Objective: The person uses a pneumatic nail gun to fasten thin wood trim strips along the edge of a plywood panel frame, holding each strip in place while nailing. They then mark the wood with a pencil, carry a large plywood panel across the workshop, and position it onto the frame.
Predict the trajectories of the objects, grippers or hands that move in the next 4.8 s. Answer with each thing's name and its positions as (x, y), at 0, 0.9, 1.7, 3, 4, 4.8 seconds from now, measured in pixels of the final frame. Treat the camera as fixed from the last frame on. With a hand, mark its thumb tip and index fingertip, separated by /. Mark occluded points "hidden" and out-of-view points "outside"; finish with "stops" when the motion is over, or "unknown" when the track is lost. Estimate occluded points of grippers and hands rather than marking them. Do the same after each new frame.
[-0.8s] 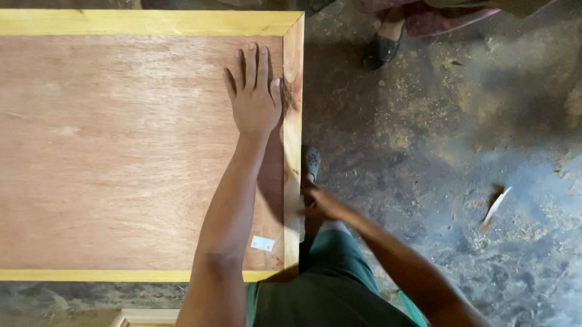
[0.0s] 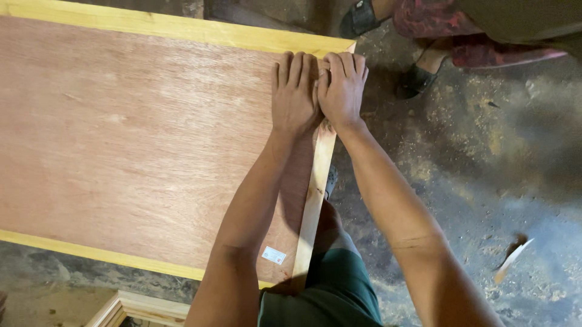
plywood panel with yellow wood frame: (127, 141) (127, 141) (133, 145) (156, 180) (183, 181) (162, 181)
left hand: (322, 75)/(309, 42) (323, 71)/(308, 34) (315, 163)/(302, 139) (323, 184)/(305, 167) (327, 175)/(314, 157) (327, 164)/(310, 146)
right hand: (316, 58)/(320, 44) (307, 54)/(312, 44) (324, 72)/(332, 53) (339, 97)/(338, 76) (298, 127)/(313, 110) (276, 112)/(283, 107)

